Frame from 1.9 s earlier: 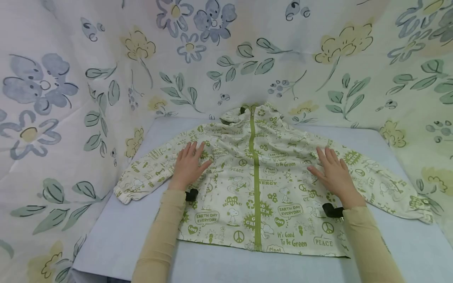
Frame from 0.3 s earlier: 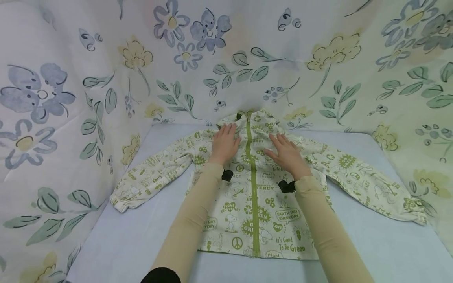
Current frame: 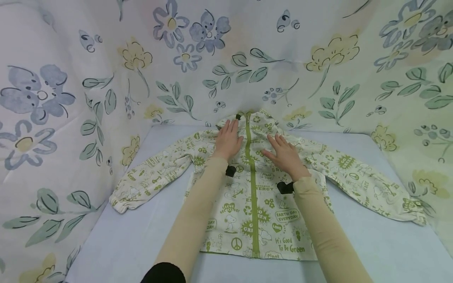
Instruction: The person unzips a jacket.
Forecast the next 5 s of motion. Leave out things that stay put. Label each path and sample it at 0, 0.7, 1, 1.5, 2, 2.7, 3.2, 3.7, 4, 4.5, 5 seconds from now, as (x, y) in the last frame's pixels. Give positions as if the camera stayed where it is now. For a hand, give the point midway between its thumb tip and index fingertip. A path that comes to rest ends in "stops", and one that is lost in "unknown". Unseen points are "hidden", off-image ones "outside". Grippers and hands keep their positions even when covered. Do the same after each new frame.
left hand: (240, 128) (241, 130) (242, 130) (244, 133) (245, 128) (244, 128) (245, 129) (247, 131) stops

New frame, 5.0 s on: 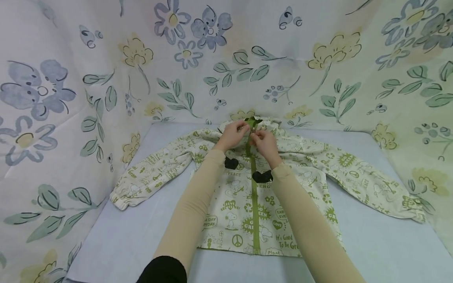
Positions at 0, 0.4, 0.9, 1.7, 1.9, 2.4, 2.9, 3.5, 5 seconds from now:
left hand: (250, 128) (250, 126) (248, 125) (245, 121) (244, 119) (242, 116) (240, 113) (235, 110) (225, 102)
right hand: (250, 135) (250, 136) (249, 138) (249, 141) (249, 142) (249, 143) (249, 146) (249, 147) (250, 155)

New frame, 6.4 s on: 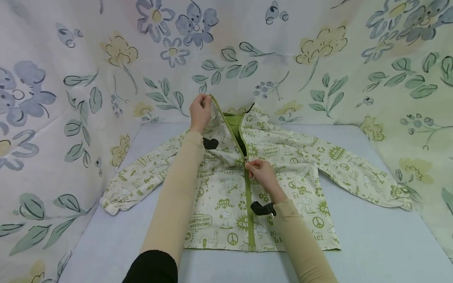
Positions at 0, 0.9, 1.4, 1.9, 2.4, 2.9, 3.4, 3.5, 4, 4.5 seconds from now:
left hand: (210, 97) (209, 96) (208, 95) (205, 94) (205, 102) (247, 155) (249, 169) (250, 171) (247, 171) (246, 162)
right hand: (245, 166) (248, 174) (249, 178) (250, 182) (250, 182) (250, 180) (251, 179) stops

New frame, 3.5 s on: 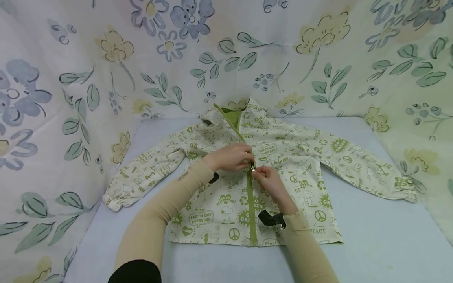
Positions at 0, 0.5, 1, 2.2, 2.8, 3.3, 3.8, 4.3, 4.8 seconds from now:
left hand: (250, 166) (248, 166) (246, 157) (243, 147) (242, 145) (240, 145) (240, 144) stops
right hand: (252, 174) (252, 172) (251, 171) (251, 180) (252, 184) (253, 189) (254, 192) (255, 198) (255, 202)

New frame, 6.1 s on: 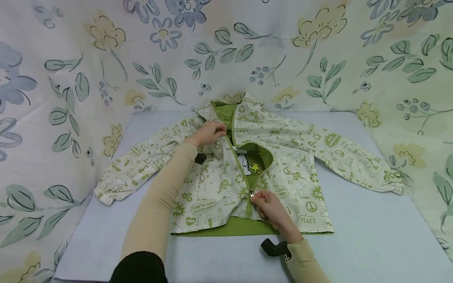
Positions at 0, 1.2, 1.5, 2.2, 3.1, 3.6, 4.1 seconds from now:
left hand: (225, 134) (224, 132) (223, 132) (252, 162) (255, 183) (252, 179) (249, 176)
right hand: (252, 202) (254, 204) (254, 205) (255, 203) (256, 204) (258, 207) (261, 209)

